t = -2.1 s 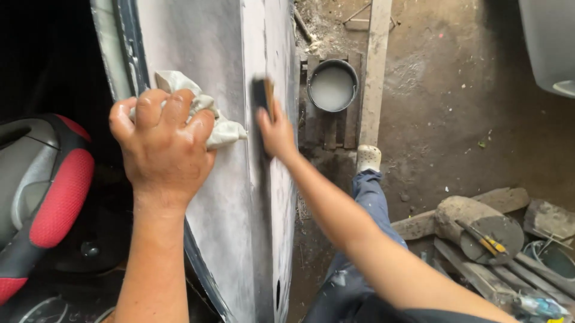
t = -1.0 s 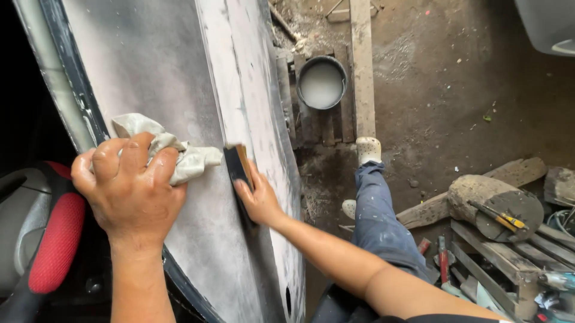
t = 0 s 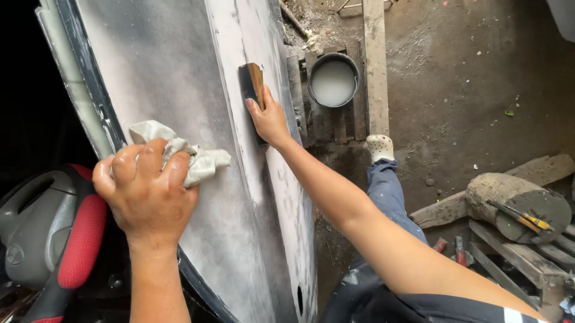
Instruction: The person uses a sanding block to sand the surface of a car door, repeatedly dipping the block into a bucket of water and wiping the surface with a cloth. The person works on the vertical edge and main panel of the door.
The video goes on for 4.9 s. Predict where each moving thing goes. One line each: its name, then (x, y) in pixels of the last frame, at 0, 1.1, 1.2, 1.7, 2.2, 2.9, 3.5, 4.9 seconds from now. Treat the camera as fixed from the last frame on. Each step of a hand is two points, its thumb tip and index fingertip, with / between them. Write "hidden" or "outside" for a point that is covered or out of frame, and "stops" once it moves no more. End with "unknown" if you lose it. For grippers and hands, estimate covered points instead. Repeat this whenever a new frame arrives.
wooden sanding block with black sandpaper: (254, 97) (247, 103) (248, 74) (239, 98) (231, 95) (222, 65) (224, 4) (216, 32)
crumpled off-white cloth: (180, 153) (185, 153) (184, 155) (184, 149) (176, 144) (172, 141) outside outside
left hand: (181, 162)/(180, 158) (186, 162)/(185, 161) (186, 161)/(184, 161) (190, 158)/(185, 153) (182, 159)/(178, 152) (167, 146)/(168, 137) outside outside
right hand: (245, 110)/(254, 101) (241, 104)/(254, 90) (240, 80)/(252, 72) (234, 100)/(248, 81) (227, 91)/(240, 69) (218, 62)/(230, 43) (215, 5)/outside (212, 18)/(225, 3)

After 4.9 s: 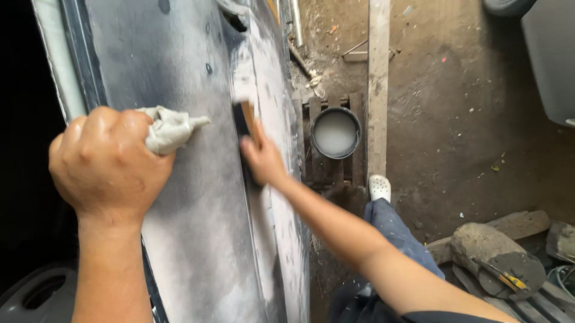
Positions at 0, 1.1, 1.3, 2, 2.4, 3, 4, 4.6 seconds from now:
wooden sanding block with black sandpaper: (247, 136) (265, 117) (256, 199) (262, 199) (269, 194) (264, 276) (273, 203) (264, 297)
crumpled off-white cloth: (171, 128) (176, 134) (170, 125) (218, 284) (216, 285) (220, 295) stops
left hand: (166, 115)/(141, 134) (158, 128)/(142, 135) (153, 127)/(138, 133) (207, 288)/(198, 301) (207, 293)/(199, 320) (217, 296)/(197, 321) (218, 292)/(198, 313) (217, 291)/(197, 311)
right hand: (246, 127)/(257, 106) (257, 124)/(264, 108) (250, 191)/(265, 165) (258, 211)/(266, 186) (264, 211)/(271, 190) (261, 277)/(275, 248) (267, 223)/(275, 201) (264, 291)/(276, 264)

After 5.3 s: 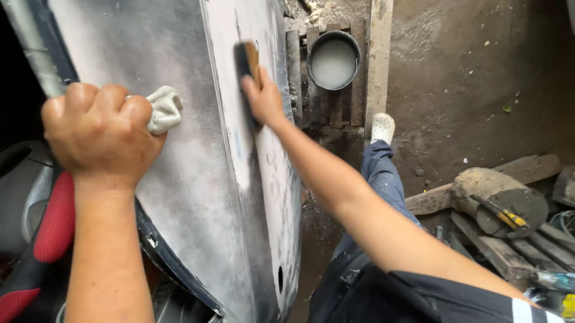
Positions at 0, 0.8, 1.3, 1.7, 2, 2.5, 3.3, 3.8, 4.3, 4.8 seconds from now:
wooden sanding block with black sandpaper: (249, 77) (306, 17) outside outside outside outside (290, 135) (247, 164) (242, 143) (262, 196)
crumpled off-white cloth: (164, 109) (154, 119) (149, 83) outside outside (221, 14) (250, 143) (200, 222) (192, 215) (196, 219)
left hand: (148, 112)/(132, 131) (125, 113)/(129, 124) (127, 86)/(126, 98) outside outside outside (287, 145)/(292, 154) (249, 167)/(266, 181) (243, 153)/(261, 171) (258, 195)/(279, 209)
right hand: (245, 87)/(254, 71) outside/(292, 22) outside outside outside outside (263, 147)/(251, 149) (221, 211)/(206, 232) (214, 209)/(197, 227) (214, 209)/(201, 232)

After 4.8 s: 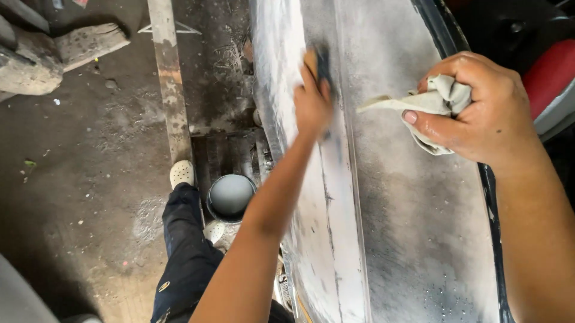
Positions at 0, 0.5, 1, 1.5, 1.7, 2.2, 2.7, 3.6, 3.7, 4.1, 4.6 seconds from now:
wooden sanding block with black sandpaper: (320, 85) (325, 95) (341, 161) (321, 115) (342, 164) (332, 145) (322, 130) (345, 151) (336, 109) (327, 85) (316, 59)
left hand: (326, 86)/(301, 68) (333, 111)/(309, 91) (340, 145)/(318, 123) (325, 117)/(301, 99) (341, 155)/(317, 134) (332, 141)/(311, 122) (331, 143)/(308, 125) (348, 140)/(325, 119) (338, 100)/(315, 82) (332, 77)/(309, 57) (332, 65)/(310, 48)
right hand: (407, 116)/(429, 89) (407, 110)/(428, 88) (406, 105)/(428, 83) (405, 110)/(426, 89) (408, 103)/(426, 87) (412, 113)/(430, 94) (412, 107)/(433, 93) (406, 108)/(429, 88) (404, 114)/(426, 93) (401, 111)/(421, 87) (402, 105)/(423, 82)

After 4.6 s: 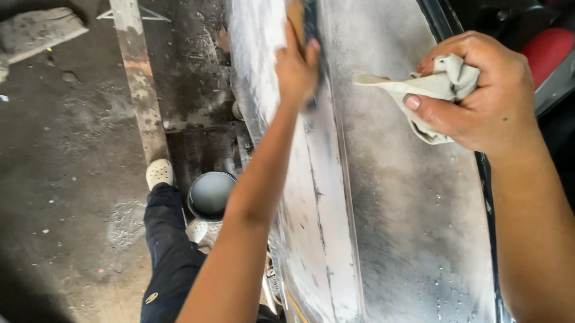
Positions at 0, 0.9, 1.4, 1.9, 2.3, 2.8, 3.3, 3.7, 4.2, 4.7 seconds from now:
wooden sanding block with black sandpaper: (305, 47) (334, 140) (329, 134) (303, 94) (307, 100) (334, 169) (313, 126) (303, 81) (328, 101) (325, 124)
crumpled off-white cloth: (438, 90) (431, 84) (427, 95) (432, 87) (433, 84) (436, 90) (433, 90) (433, 88) (433, 87) (429, 83)
left hand: (322, 53)/(298, 35) (338, 131)/(311, 104) (328, 124)/(303, 97) (318, 107)/(293, 85) (318, 113)/(291, 92) (336, 161)/(313, 136) (324, 136)/(297, 115) (315, 89)/(289, 73) (332, 102)/(310, 82) (327, 111)/(304, 83)
right hand: (407, 97)/(430, 71) (403, 90)/(428, 67) (404, 98)/(425, 75) (409, 101)/(427, 79) (413, 93)/(434, 75) (409, 95)/(434, 73) (414, 102)/(427, 83) (411, 101)/(428, 79) (405, 95)/(427, 67) (404, 92)/(424, 64)

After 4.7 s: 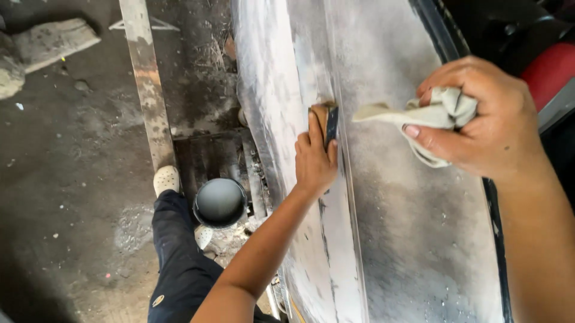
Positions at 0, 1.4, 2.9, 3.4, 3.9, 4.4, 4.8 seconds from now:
wooden sanding block with black sandpaper: (327, 142) (305, 67) (323, 143) (314, 79) (300, 73) (322, 133) (326, 153)
left hand: (329, 128)/(306, 101) (317, 71)/(293, 50) (326, 124)/(306, 95) (322, 82)/(300, 54) (309, 80)/(303, 79) (330, 129)/(307, 104) (332, 147)/(312, 123)
right hand: (408, 124)/(429, 97) (405, 128)/(429, 105) (406, 132)/(427, 104) (408, 130)/(429, 101) (406, 122)/(429, 99) (413, 119)/(439, 99) (415, 124)/(437, 109)

